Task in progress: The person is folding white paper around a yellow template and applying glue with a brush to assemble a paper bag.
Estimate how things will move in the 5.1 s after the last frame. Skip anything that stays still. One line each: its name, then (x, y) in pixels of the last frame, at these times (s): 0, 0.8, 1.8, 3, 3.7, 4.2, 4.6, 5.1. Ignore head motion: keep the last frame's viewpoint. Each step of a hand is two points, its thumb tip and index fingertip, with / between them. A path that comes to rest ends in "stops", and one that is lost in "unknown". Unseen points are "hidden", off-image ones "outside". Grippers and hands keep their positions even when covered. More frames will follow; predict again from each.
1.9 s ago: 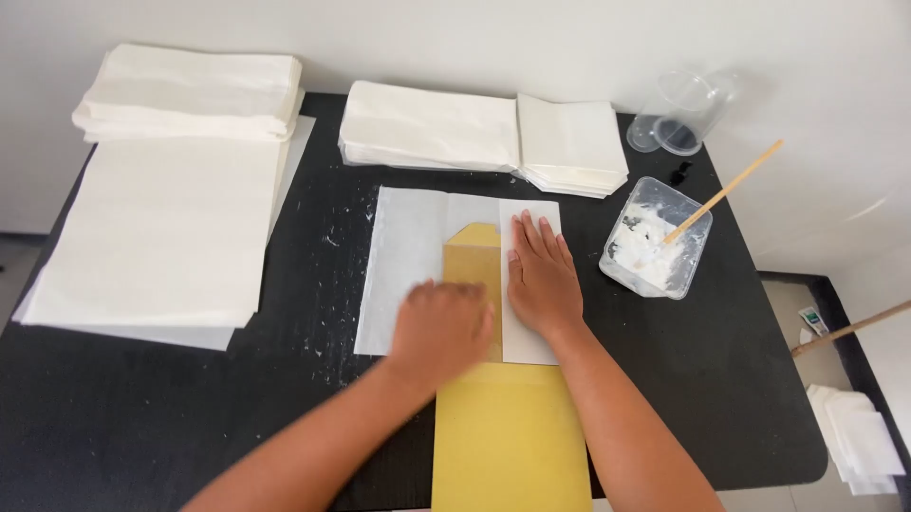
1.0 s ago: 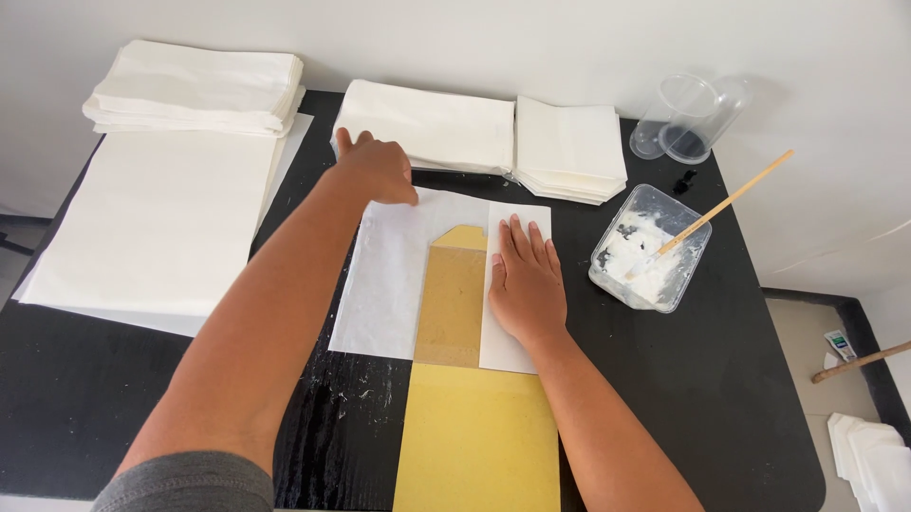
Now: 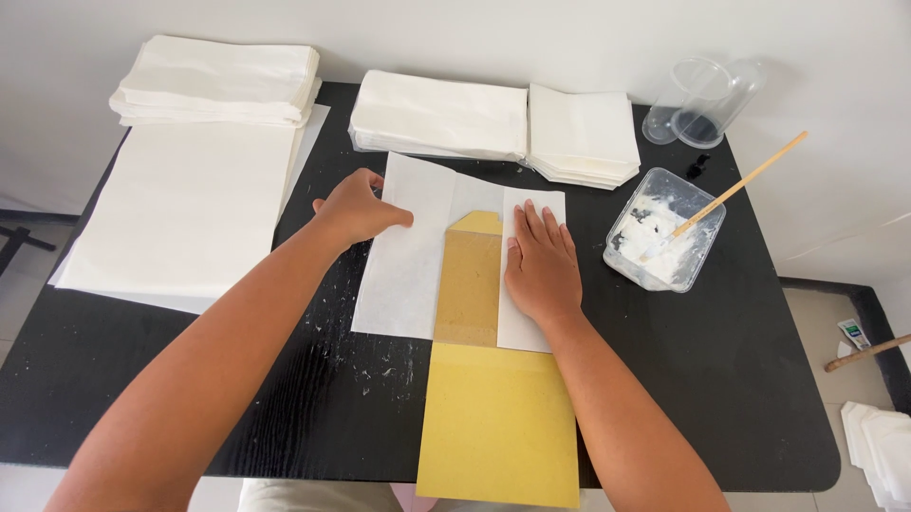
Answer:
white paper sheet (paper bag): (441, 256) (441, 263) (490, 261) (500, 262) stops
left hand: (422, 223)/(382, 191) (431, 328)/(364, 274) (438, 296)/(453, 272) (480, 322)/(497, 296) (498, 357)/(503, 313) (514, 324)/(518, 284) (521, 245)/(520, 216) (527, 249)/(521, 210)
right hand: (513, 241)/(516, 212) (513, 239)/(516, 210) (514, 242)/(516, 212) (534, 250)/(521, 208) (566, 240)/(559, 190) (542, 246)/(544, 216) stops

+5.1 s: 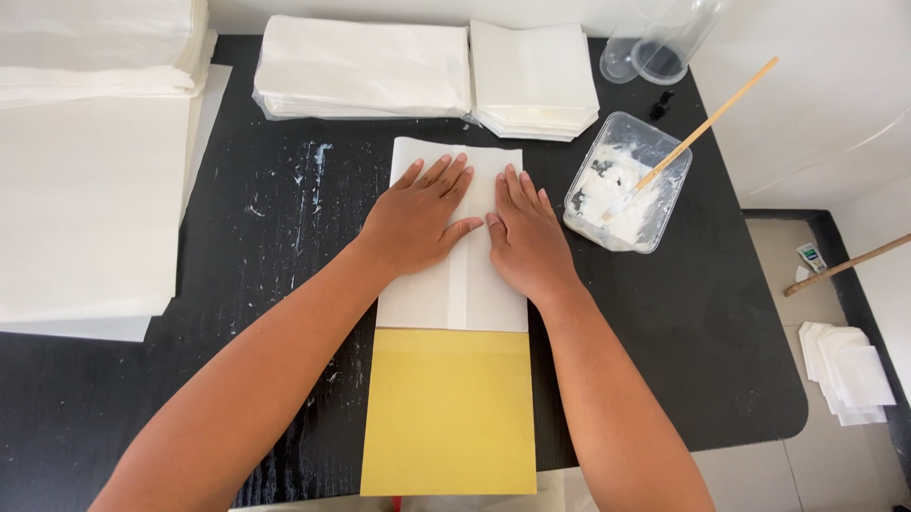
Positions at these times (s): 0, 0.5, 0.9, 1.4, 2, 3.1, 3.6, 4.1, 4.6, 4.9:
white paper sheet (paper bag): (457, 239) (455, 236) (457, 237) (456, 233) (454, 232) (401, 255) (386, 248) (388, 241) (414, 242) (415, 243)
yellow cardboard template: (451, 363) (451, 363) (452, 365) (428, 352) (425, 350) (426, 387) (400, 379) (399, 375) (413, 373) (411, 372)
left hand: (480, 222)/(471, 175) (469, 363)/(472, 302) (464, 220)/(466, 185) (485, 198)/(475, 154) (478, 196)/(471, 148) (422, 418)/(433, 341) (404, 416)/(416, 331) (402, 415)/(411, 331) (418, 258)/(414, 208) (427, 209)/(425, 165)
right hand: (490, 216)/(496, 179) (490, 219)/(495, 181) (489, 219)/(485, 183) (491, 220)/(494, 182) (490, 219)/(496, 181) (300, 474)/(291, 441) unknown

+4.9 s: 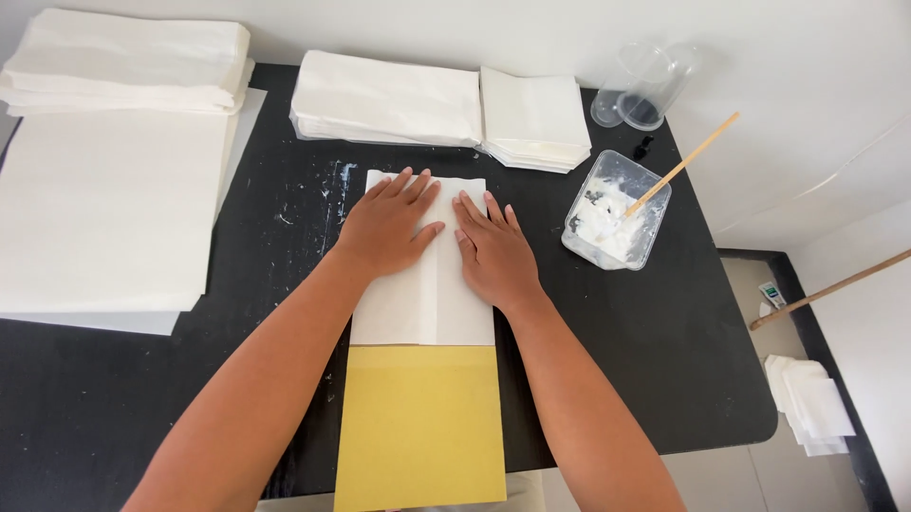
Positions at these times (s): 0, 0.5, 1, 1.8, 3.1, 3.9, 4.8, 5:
left hand: (441, 228)/(439, 190) (414, 373)/(432, 328) (443, 228)/(443, 196) (443, 236)/(442, 199) (449, 242)/(446, 201) (392, 242)/(387, 219) (394, 225)/(378, 204) (396, 226)/(383, 205)
right hand: (461, 232)/(455, 203) (461, 233)/(452, 203) (462, 231)/(453, 203) (462, 233)/(454, 204) (461, 232)/(453, 204) (459, 227)/(467, 218) (457, 217)/(471, 209) (459, 217)/(471, 209)

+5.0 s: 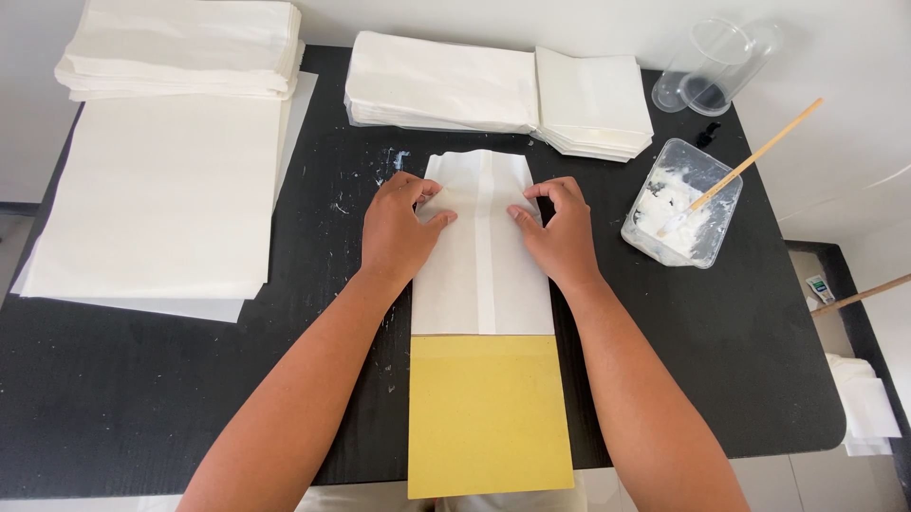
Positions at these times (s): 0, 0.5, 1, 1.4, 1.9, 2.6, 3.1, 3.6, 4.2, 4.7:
left hand: (450, 216)/(436, 194) (451, 214)/(447, 190) (458, 214)/(462, 190) (454, 231)/(465, 207) (479, 266)/(481, 235) (511, 246)/(501, 235) (512, 259)/(506, 239) (499, 287)/(481, 224) (460, 258)/(478, 243) (471, 257)/(493, 240)
right hand: (513, 207)/(526, 199) (510, 211)/(517, 188) (510, 217)/(513, 197) (513, 227)/(512, 189) (521, 252)/(494, 215) (537, 260)/(509, 203) (523, 246)/(506, 199) (510, 230)/(502, 199) stops

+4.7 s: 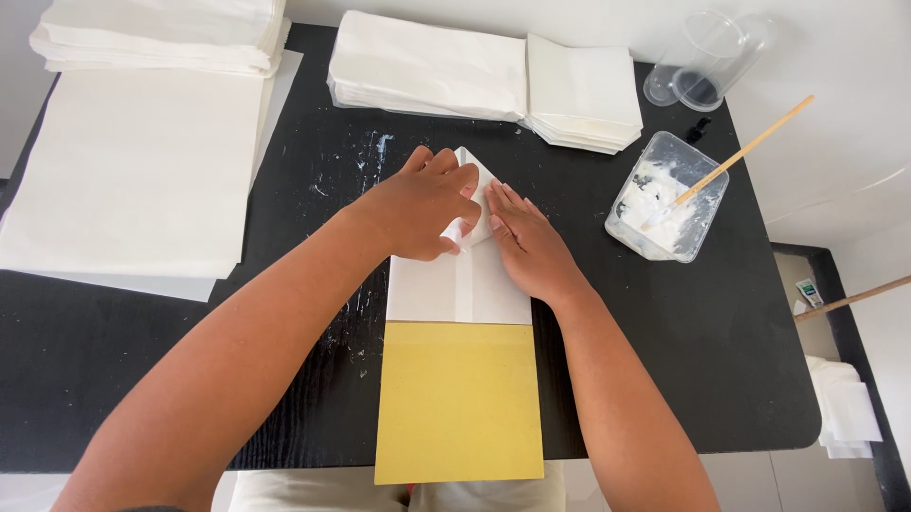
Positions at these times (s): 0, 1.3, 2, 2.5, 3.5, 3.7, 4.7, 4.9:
left hand: (451, 245)/(474, 228) (459, 289)/(461, 248) (449, 288)/(459, 263) (476, 237)/(479, 164) (479, 257)/(489, 172) (484, 250)/(487, 175) (473, 264)/(489, 172) (475, 261)/(489, 172)
right hand: (494, 216)/(485, 189) (467, 226)/(488, 189) (454, 247)/(487, 191) (454, 255)/(489, 191) (480, 220)/(489, 190) (487, 218)/(489, 190) (487, 218)/(511, 184) (489, 216)/(512, 180)

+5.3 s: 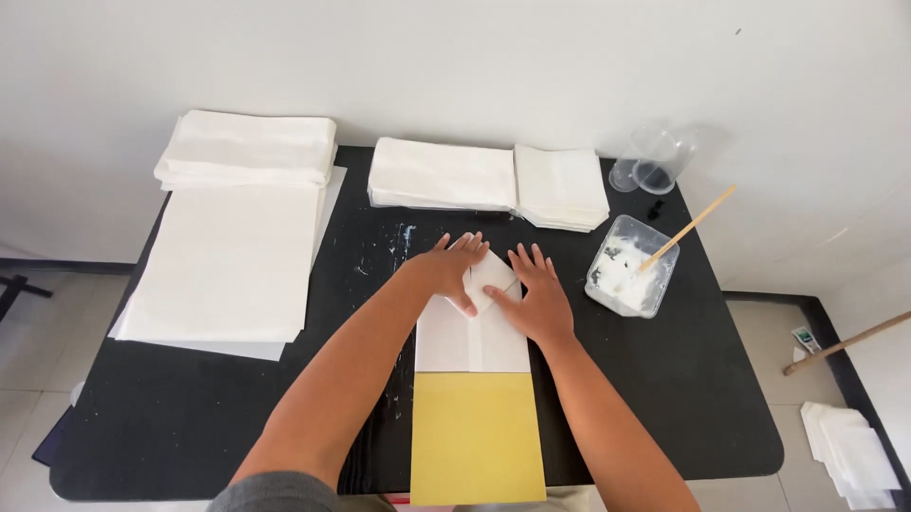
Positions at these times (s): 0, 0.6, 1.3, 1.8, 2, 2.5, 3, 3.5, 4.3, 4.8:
left hand: (478, 316)/(489, 244) (478, 315)/(486, 244) (476, 316)/(481, 249) (480, 358)/(478, 324) (471, 302)/(466, 301) (494, 278)/(493, 246) (486, 360)/(482, 340) (442, 303)/(465, 280) (469, 307)/(458, 301) (464, 310)/(465, 300)
right hand: (486, 282)/(509, 249) (488, 283)/(509, 249) (483, 292)/(501, 254) (482, 302)/(471, 277) (474, 310)/(470, 276) (493, 291)/(489, 279) (507, 291)/(493, 278) (483, 313)/(471, 294) (509, 304)/(476, 285) (481, 315)/(475, 285)

